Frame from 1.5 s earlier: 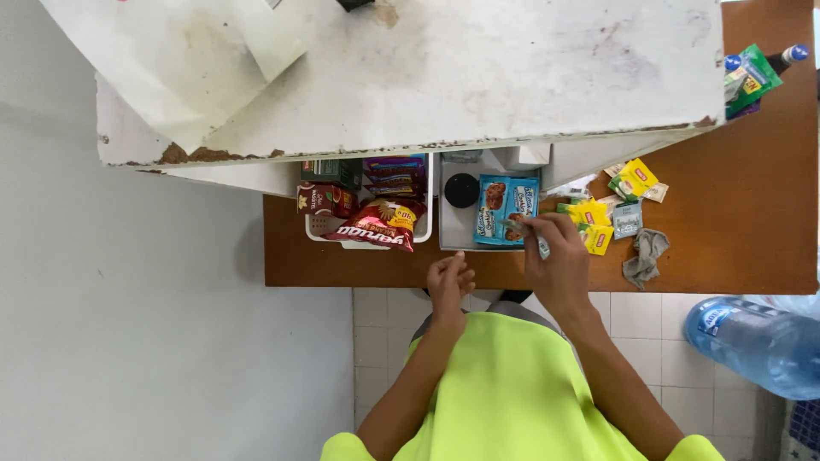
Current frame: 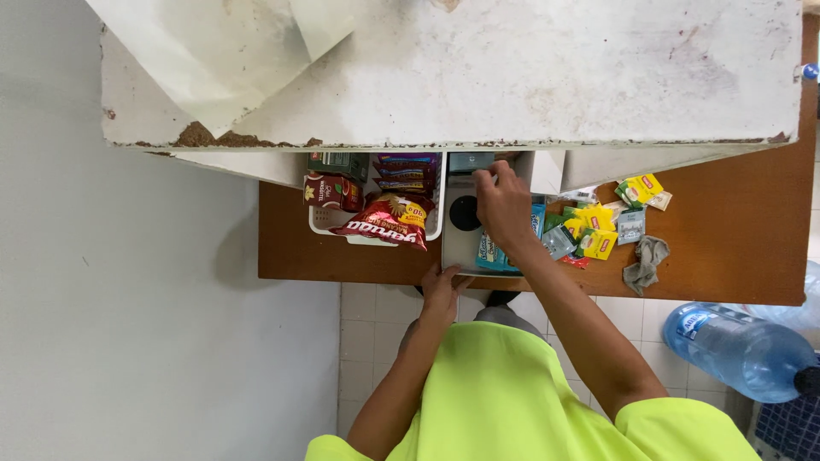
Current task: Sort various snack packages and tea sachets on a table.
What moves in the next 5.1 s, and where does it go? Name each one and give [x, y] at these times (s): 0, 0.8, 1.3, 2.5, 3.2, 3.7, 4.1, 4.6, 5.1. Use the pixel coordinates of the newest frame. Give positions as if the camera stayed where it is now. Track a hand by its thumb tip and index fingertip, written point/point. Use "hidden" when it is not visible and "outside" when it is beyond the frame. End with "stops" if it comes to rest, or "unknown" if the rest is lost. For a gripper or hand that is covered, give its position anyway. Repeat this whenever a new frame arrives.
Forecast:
gray cloth rag: [646, 262] [646, 262] [646, 262] [646, 262] [650, 254] [642, 250] [636, 273] [665, 252] [701, 265]
silver-green tea sachet: [630, 227] [630, 227] [630, 227] [627, 247] [599, 264] [582, 252] [596, 250] [580, 263] [556, 281]
shallow gray tray: [488, 223] [504, 220] [526, 209] stops
gray-green tea sachet: [477, 173] [484, 157] stops
left hand: [458, 268]/[447, 257] [454, 254]/[447, 242] [493, 286]/[499, 275] [636, 247]/[628, 231] [613, 243]/[627, 256] [604, 253]/[608, 247] [619, 240]/[669, 255] [581, 238]/[582, 243] [552, 271]/[555, 268]
right hand: [479, 186]/[476, 178] [521, 256]/[524, 245] [625, 264]/[629, 256] [670, 250]/[666, 251] [646, 268]/[659, 254] [645, 275]/[652, 250] [638, 301]/[643, 275] [664, 264]/[669, 249] [580, 289]/[579, 269]

